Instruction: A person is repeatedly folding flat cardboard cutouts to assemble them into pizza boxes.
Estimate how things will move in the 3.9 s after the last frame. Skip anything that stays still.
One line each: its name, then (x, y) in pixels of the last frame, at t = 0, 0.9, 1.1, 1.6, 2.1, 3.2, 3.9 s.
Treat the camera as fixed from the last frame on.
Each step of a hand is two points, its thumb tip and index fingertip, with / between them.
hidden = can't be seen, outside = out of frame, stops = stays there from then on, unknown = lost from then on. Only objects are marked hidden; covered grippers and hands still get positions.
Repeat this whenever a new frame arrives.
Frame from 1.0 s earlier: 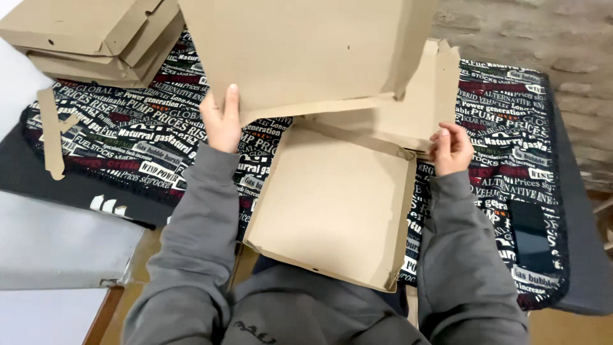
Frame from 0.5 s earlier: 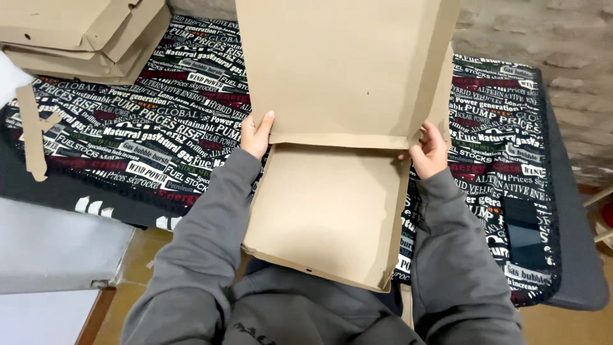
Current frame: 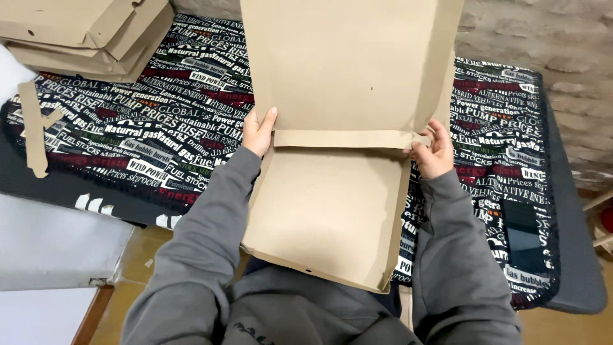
brown cardboard pizza box half: (349, 62) (371, 77) (371, 77) (371, 77) (371, 77) hidden hidden
brown cardboard pizza box half with holes: (328, 211) (326, 202) (325, 209) (335, 206) (360, 177) (368, 86) (371, 68)
left hand: (273, 106)/(275, 106) (292, 115)/(284, 115) (286, 126)/(286, 124) (277, 135)/(278, 136) (286, 162)/(296, 137) (287, 145)/(285, 101) (292, 102)/(286, 75)
right hand: (415, 145)/(429, 121) (415, 141)/(414, 135) (400, 157)/(398, 152) (415, 151)/(412, 139) (455, 130)/(459, 126) (424, 132)/(424, 129) (442, 124)/(442, 101)

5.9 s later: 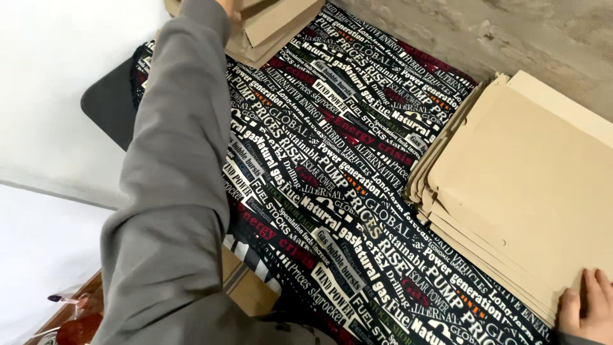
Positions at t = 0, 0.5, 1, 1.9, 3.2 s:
brown cardboard pizza box half with holes: hidden (264, 40) outside hidden (579, 305)
right hand: (572, 291)/(588, 272) (565, 294)/(584, 273) (561, 285)/(583, 269) (562, 283)/(587, 272) (553, 301)/(578, 275)

